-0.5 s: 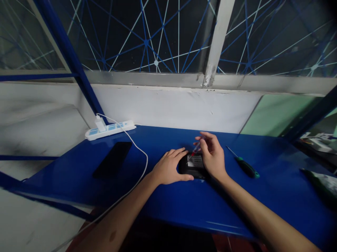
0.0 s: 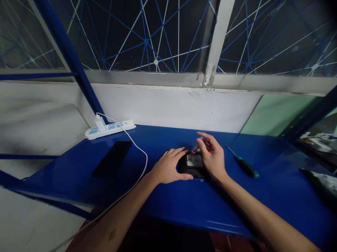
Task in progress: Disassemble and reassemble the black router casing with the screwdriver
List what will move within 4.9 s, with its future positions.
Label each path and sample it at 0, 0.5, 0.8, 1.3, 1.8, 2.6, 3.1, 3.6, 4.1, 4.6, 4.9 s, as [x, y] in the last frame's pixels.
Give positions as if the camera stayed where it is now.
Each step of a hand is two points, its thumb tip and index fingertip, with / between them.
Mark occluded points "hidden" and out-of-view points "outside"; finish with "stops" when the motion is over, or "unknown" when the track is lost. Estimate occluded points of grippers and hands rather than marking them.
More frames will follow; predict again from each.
small screwdriver with clear blue and red handle: [196, 147] [195, 148] [194, 148] [194, 149] [211, 149] [221, 155] stops
green and black screwdriver: [244, 164] [244, 164] [244, 164] [244, 164] [244, 164] [241, 160] [249, 146] [231, 148] [232, 150] [233, 152] [238, 157]

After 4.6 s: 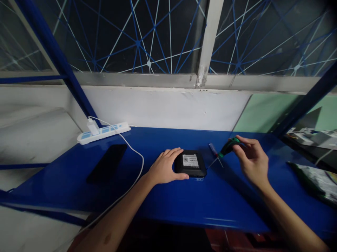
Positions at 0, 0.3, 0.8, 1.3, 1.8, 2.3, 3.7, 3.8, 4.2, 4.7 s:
green and black screwdriver: [224, 151] [228, 156] [238, 176] [234, 179] [232, 176] [232, 172] [243, 160] [239, 160] [241, 159] [245, 156]
right hand: [233, 147]/[236, 140] [234, 155]/[243, 149] [249, 181]/[250, 174] [244, 188]/[246, 182] [241, 184]/[239, 176] [241, 177]/[235, 171] [244, 163]/[251, 164] [240, 163]/[246, 164] [215, 144]/[218, 144] [192, 147]/[196, 153]

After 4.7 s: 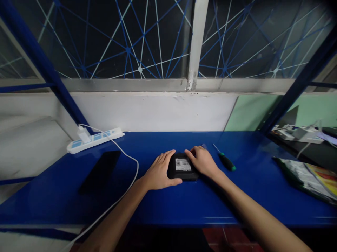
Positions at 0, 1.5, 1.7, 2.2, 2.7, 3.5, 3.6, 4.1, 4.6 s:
black router cover with label and metal plate: [183, 165] [186, 167] [186, 167] [186, 165] [186, 166] [194, 153] [194, 153] [193, 155] [194, 156]
black router shell with green circuit board: [185, 178] [191, 181] [191, 181] [190, 178] [191, 178] [188, 171] [187, 170] [166, 165] [172, 164]
left hand: [181, 182]/[176, 151] [180, 188]/[181, 159] [181, 189]/[182, 157] [182, 186]/[180, 149] [183, 184]/[176, 148] [182, 185]/[173, 146] [180, 184]/[173, 147] [158, 181]/[157, 145] [191, 174]/[192, 145]
right hand: [187, 150]/[191, 155] [185, 145]/[188, 157] [185, 151]/[188, 154] [196, 190]/[187, 149] [194, 188]/[187, 149] [198, 170]/[197, 133] [198, 169]/[197, 133] [197, 170]/[196, 136] [197, 173]/[194, 137]

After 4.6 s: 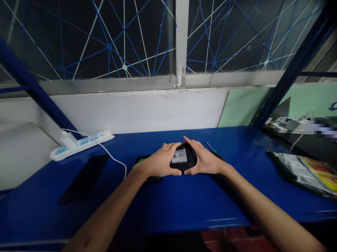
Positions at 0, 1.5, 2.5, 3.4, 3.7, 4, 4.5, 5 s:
small screwdriver with clear blue and red handle: hidden hidden hidden [199, 138] [196, 141] [194, 144] [193, 145] [192, 148]
black router cover with label and metal plate: [181, 157] [181, 147] [178, 150] [184, 170] stops
left hand: [180, 176]/[181, 144] [180, 158]/[177, 135] [177, 165]/[174, 136] [188, 194]/[178, 155] stops
right hand: [186, 174]/[183, 136] [183, 165]/[188, 134] [186, 160]/[186, 134] [198, 138]/[197, 127] [194, 142]/[197, 131] [192, 144]/[195, 133] [193, 145]/[194, 134] [192, 144]/[194, 137]

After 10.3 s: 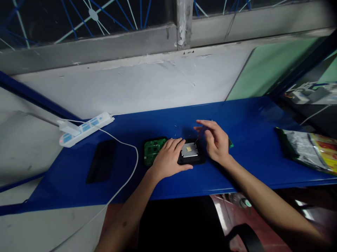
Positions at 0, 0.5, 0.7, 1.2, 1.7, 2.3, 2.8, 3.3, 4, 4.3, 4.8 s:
left hand: [193, 167]/[186, 140] [193, 167]/[186, 140] [193, 167]/[186, 140] [193, 167]/[186, 141] [193, 167]/[186, 141] [193, 167]/[187, 141] [193, 167]/[187, 142] [193, 167]/[187, 141] [195, 169]/[187, 142] [194, 161]/[187, 140] [189, 152]/[184, 138]
right hand: [207, 131]/[200, 123] [205, 130]/[200, 122] [206, 131]/[200, 123] [201, 131]/[200, 124] [198, 132]/[199, 122] [203, 131]/[201, 121] [209, 129]/[203, 120] [203, 129]/[202, 118] [201, 129]/[202, 123] [200, 130]/[201, 124] [206, 127]/[208, 119]

